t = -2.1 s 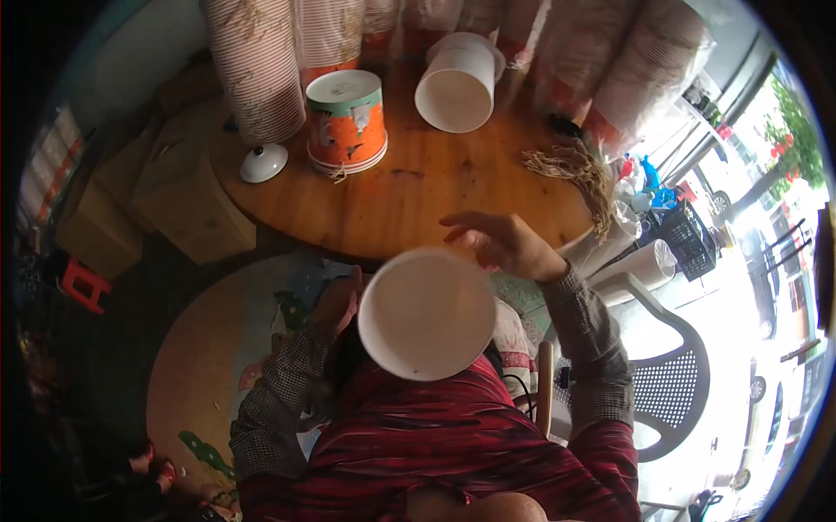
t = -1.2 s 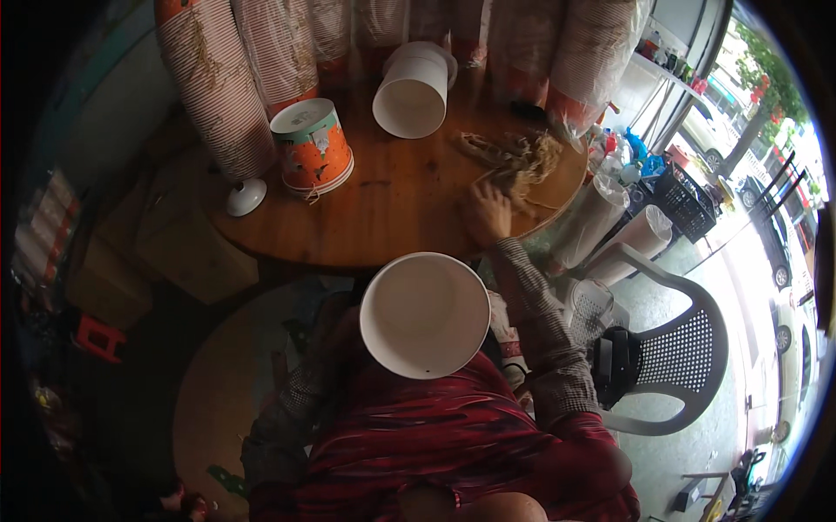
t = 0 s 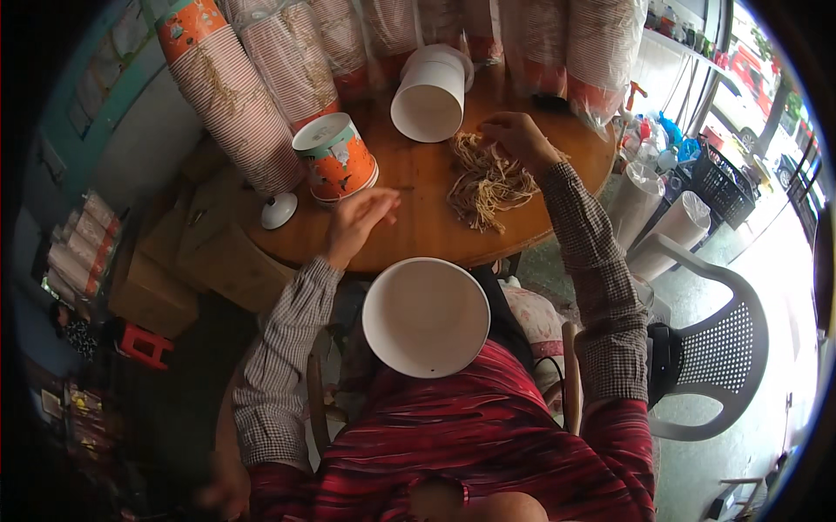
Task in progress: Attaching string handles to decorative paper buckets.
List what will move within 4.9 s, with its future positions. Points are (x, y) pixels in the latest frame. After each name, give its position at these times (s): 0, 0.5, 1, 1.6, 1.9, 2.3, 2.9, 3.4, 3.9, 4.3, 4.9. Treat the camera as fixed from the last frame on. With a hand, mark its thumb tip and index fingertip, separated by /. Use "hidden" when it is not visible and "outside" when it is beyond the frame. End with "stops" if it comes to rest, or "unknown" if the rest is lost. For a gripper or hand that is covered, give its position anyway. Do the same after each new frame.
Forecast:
bundle of tan strings: (489, 183) (514, 179) (532, 151) (550, 154) stops
single tan string: hidden (462, 183) (432, 198) (435, 233) (440, 273) (447, 311) (445, 317) (442, 319) (443, 318) (451, 318) (450, 321)
left hand: (388, 200)/(397, 194) (459, 182)/(462, 187) (373, 221)/(373, 229) (422, 256)/(426, 244) (450, 330)/(465, 315) (434, 327)/(436, 316) (424, 313)/(421, 310) (440, 317)/(430, 324) (438, 319)/(434, 315) (441, 319)/(438, 316) (438, 324)/(434, 324)
right hand: (484, 127)/(481, 131) (467, 167)/(467, 158) (525, 161)/(518, 148) (461, 183)/(454, 185) (478, 285)/(453, 290) (477, 309)/(474, 298) (463, 313)/(462, 315) (450, 325)/(453, 315) (455, 323)/(458, 314) (462, 321)/(465, 318) (464, 324)/(465, 320)

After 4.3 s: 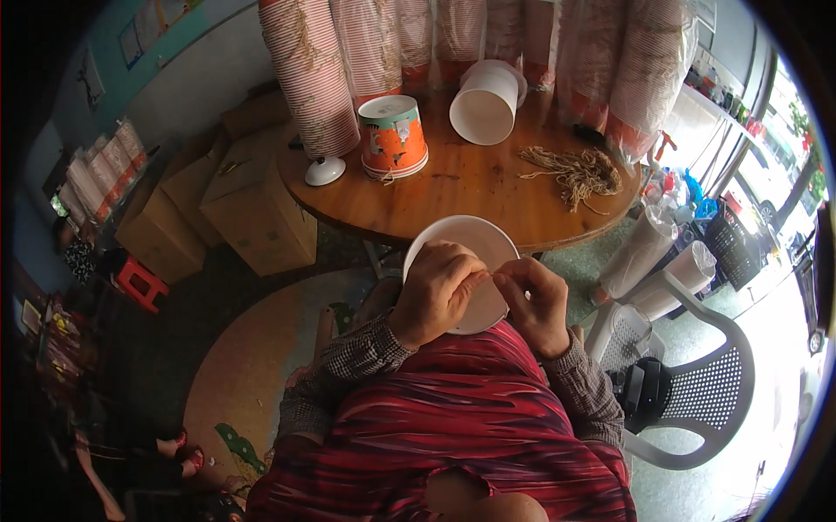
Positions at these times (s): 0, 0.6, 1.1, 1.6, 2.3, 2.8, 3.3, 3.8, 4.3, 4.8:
orange decorated paper bucket: (462, 273) (462, 273) (462, 273) (462, 273) (460, 275) (462, 282) (465, 287) stops
single tan string: (491, 274) (490, 276) (497, 278) (501, 289) (534, 304) (506, 287) (502, 293) (506, 290) (501, 283) (489, 290)
left hand: (482, 274)/(482, 268) (480, 276)/(479, 272) (483, 278)/(487, 274) (484, 285)/(492, 280) (438, 323)/(449, 314) (461, 272)/(466, 256) (482, 278)/(485, 269) (484, 280)/(488, 271) (486, 282)/(490, 271) (482, 294)/(483, 284)
right hand: (500, 280)/(502, 278) (500, 284)/(501, 281) (508, 281)/(510, 279) (511, 291)/(512, 287) (556, 267)/(553, 272) (520, 294)/(525, 291) (508, 307)/(516, 300) (511, 309)/(517, 302) (507, 311)/(509, 293) (499, 303)/(504, 284)

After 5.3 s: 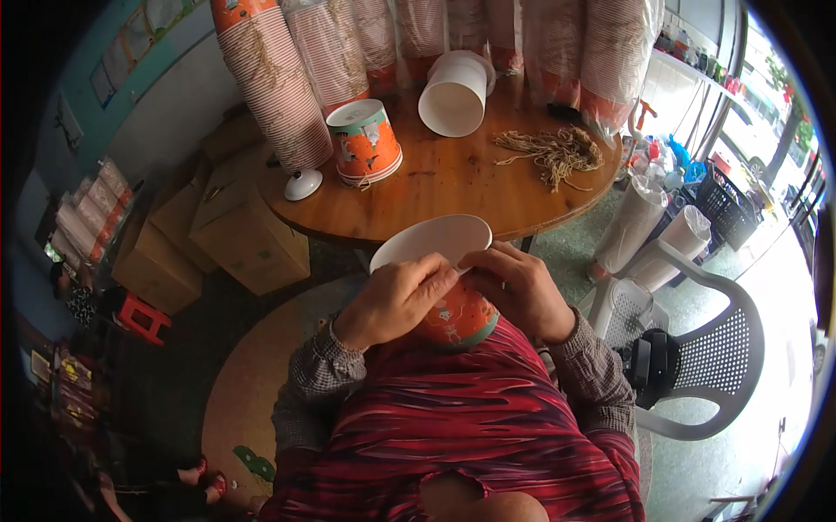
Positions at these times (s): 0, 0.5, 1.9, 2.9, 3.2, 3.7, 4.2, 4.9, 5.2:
single tan string: (461, 271) (466, 257) (456, 246) (458, 247) (463, 241) (457, 247) (466, 236) (452, 246) (451, 241)
left hand: (456, 281)/(449, 275) (467, 256)/(460, 252) (459, 246)/(458, 239) (452, 245)/(456, 243) (452, 245)/(458, 247) (451, 244)/(459, 242) (447, 241)/(448, 234) (453, 246)/(454, 228) (454, 247)/(453, 226)
right hand: (476, 282)/(471, 263) (470, 267)/(467, 254) (466, 247)/(464, 243) (469, 234)/(460, 226) (482, 222)/(477, 213) (462, 246)/(460, 237) (482, 218)/(487, 216) (454, 246)/(460, 236) (453, 243)/(460, 240)

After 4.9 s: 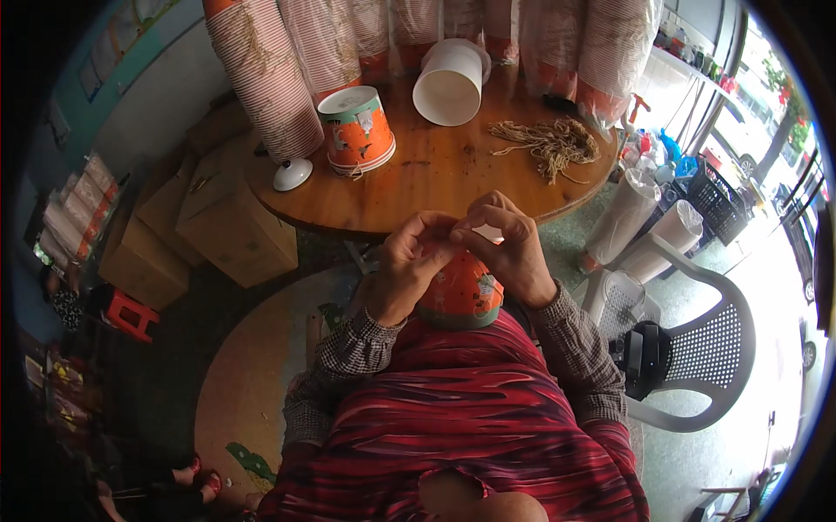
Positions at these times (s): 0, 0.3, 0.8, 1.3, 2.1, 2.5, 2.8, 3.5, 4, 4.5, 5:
right hand: (457, 240)/(464, 231) (456, 238)/(464, 234) (466, 237)/(469, 228) (470, 239)/(472, 223) (478, 235)/(479, 230) (478, 236)/(479, 226) (472, 246)/(477, 237) stops

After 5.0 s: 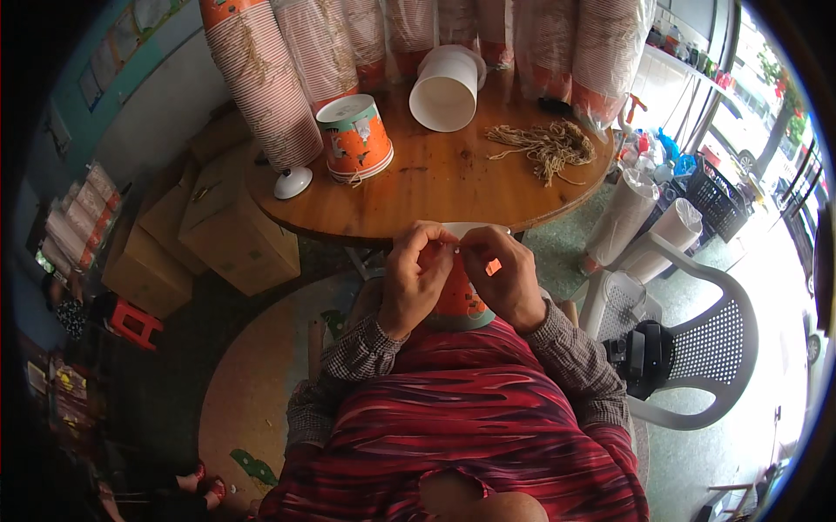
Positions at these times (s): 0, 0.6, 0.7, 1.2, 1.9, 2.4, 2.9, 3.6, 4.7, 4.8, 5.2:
single tan string: (457, 249) (462, 253) (462, 250) (458, 246) (466, 253) (462, 248) (472, 245) (460, 242) (462, 279) (462, 293) (469, 306)
left hand: (450, 246)/(449, 239) (455, 254)/(461, 257) (458, 255)/(461, 252) (453, 248)/(456, 239) (461, 256)/(462, 247) (453, 253)/(452, 251) (458, 255)/(453, 255) (452, 247)/(451, 234) (458, 259)/(459, 252) stops
right hand: (469, 252)/(470, 241) (464, 248)/(467, 242) (464, 249)/(469, 240) (465, 254)/(465, 238) (475, 245)/(474, 240) (477, 242)/(476, 241) (487, 232)/(487, 231) (486, 236)/(486, 236) (474, 324)/(456, 308) (477, 353)/(449, 343) (489, 378)/(454, 377)

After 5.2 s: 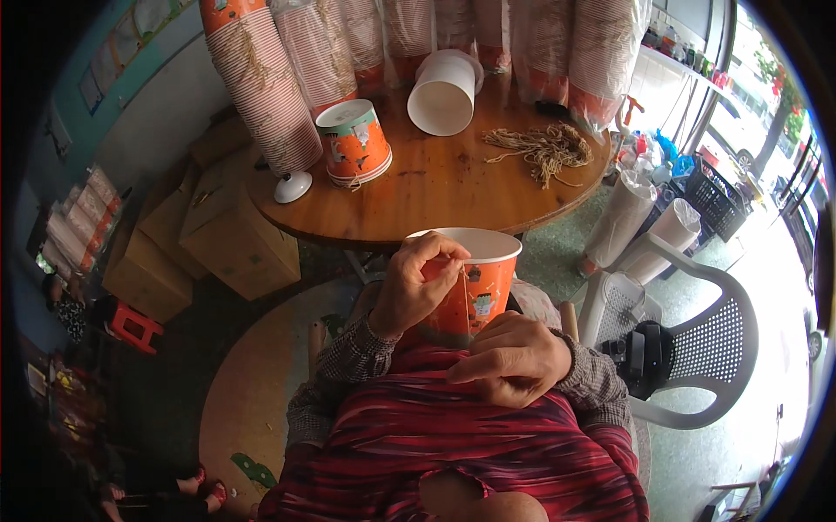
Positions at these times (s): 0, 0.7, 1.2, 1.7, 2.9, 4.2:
single tan string: (466, 305) (471, 308) (493, 275) (500, 252) (490, 233) (468, 270)
right hand: (486, 376)/(451, 374) (488, 374)/(459, 373) (540, 286)/(526, 288) (562, 242)/(547, 233) (527, 151)/(517, 144) (496, 278)/(489, 273)

